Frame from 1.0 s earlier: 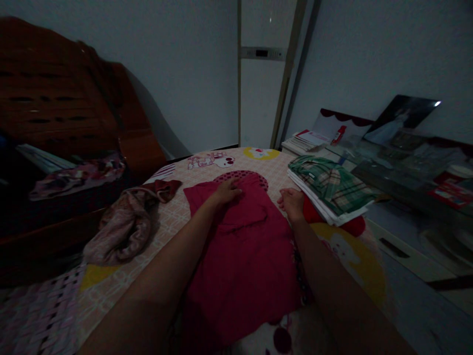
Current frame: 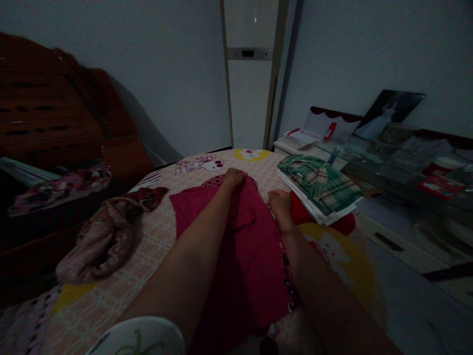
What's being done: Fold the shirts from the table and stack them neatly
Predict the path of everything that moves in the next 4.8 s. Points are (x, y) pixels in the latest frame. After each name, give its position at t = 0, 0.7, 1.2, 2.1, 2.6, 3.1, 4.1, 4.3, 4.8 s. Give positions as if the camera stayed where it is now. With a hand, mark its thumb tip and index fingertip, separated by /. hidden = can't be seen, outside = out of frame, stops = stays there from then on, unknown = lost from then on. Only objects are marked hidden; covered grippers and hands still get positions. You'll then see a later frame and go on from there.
left hand: (247, 175)/(246, 181) (247, 182)/(253, 175) (242, 176)/(245, 167) (221, 196)/(222, 195) (248, 214)/(247, 215) (249, 219)/(243, 217) (223, 207)/(221, 210) (230, 206)/(227, 206) (226, 198)/(227, 199)
right hand: (270, 194)/(266, 196) (262, 201)/(259, 195) (263, 202)/(259, 196) (244, 209)/(249, 214) (248, 198)/(256, 206) (250, 193)/(250, 203) (242, 220)/(240, 211) (243, 221)/(239, 209) (242, 220)/(241, 214)

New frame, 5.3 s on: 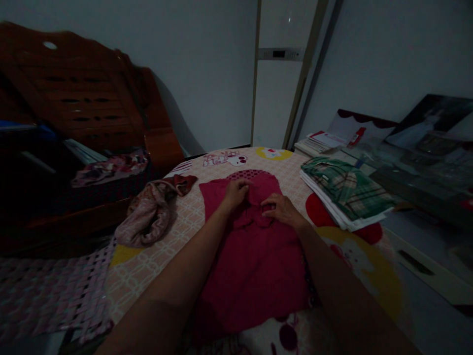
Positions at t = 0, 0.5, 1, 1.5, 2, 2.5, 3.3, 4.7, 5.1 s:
left hand: (248, 188)/(254, 184) (239, 196)/(249, 191) (235, 190)/(243, 187) (244, 192)/(252, 189) (246, 193)/(254, 192) (245, 189)/(251, 185) (242, 230)/(249, 226) (233, 246)/(234, 234) (240, 244)/(236, 241)
right hand: (262, 214)/(259, 208) (262, 216)/(258, 210) (257, 218)/(255, 212) (258, 216)/(256, 212) (258, 216)/(255, 212) (267, 201)/(262, 200) (268, 224)/(265, 225) (272, 239)/(266, 239) (273, 233)/(274, 236)

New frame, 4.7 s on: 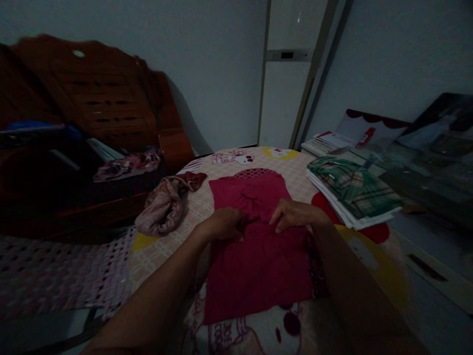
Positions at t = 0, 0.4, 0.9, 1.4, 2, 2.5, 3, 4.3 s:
magenta shirt: (258, 237) (258, 237) (257, 230) (256, 215) (254, 213) stops
left hand: (240, 238)/(240, 228) (247, 237)/(243, 234) (243, 201)/(240, 204) (237, 177)/(238, 176) (246, 200)/(244, 186) (229, 192)/(227, 182) (244, 202)/(244, 190) (235, 196)/(232, 184)
right hand: (277, 233)/(271, 233) (278, 228)/(280, 231) (276, 199)/(279, 205) (266, 173)/(264, 172) (262, 196)/(262, 185) (267, 192)/(269, 182) (254, 210)/(253, 197) (267, 205)/(267, 193)

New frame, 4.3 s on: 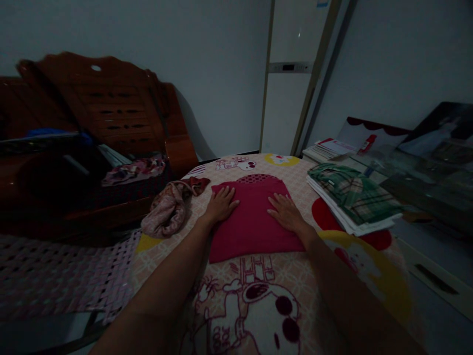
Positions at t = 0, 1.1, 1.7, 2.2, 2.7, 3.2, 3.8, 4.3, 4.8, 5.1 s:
left hand: (237, 201)/(235, 190) (235, 202)/(233, 190) (235, 202)/(233, 191) (226, 201)/(222, 193) (222, 228)/(214, 237) unknown
right hand: (268, 211)/(269, 198) (269, 209)/(271, 197) (253, 227)/(249, 212) (291, 219)/(287, 211) (298, 221)/(300, 223) (298, 218)/(301, 222) (301, 234)/(296, 218) (301, 233)/(298, 223) (307, 223)/(305, 222) (294, 203)/(292, 203)

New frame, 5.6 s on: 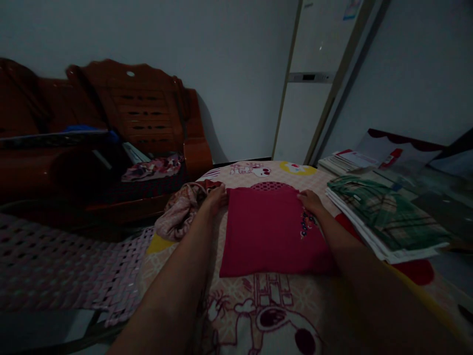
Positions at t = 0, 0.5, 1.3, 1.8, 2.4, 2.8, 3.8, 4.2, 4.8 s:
magenta shirt: (269, 229) (269, 227) (280, 247) (281, 250) (275, 245) stops
right hand: (298, 196)/(298, 198) (298, 193)/(299, 191) (323, 236)/(320, 232) (326, 229)/(313, 227) (293, 230)/(286, 216) (291, 233)/(286, 219) (289, 239)/(286, 220) (287, 243)/(287, 219) (312, 221)/(307, 218)

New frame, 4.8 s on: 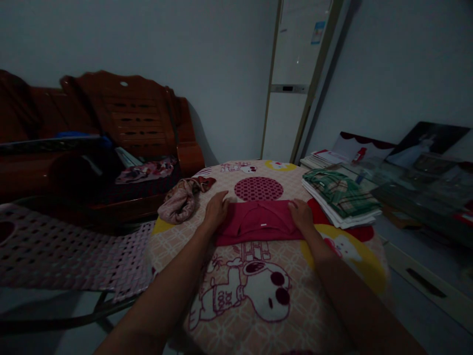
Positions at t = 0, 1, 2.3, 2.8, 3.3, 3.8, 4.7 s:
magenta shirt: (259, 221) (259, 220) (325, 174) (339, 189) stops
left hand: (228, 199)/(231, 194) (225, 208)/(220, 207) (296, 148)/(301, 146) (283, 189)/(286, 178) (208, 195)/(208, 188) (205, 192)/(204, 183) unknown
right hand: (288, 204)/(285, 203) (287, 209)/(288, 207) (357, 186)/(359, 179) (359, 191)/(355, 187) (271, 207)/(268, 202) (274, 208)/(269, 207) (272, 203)/(270, 205)

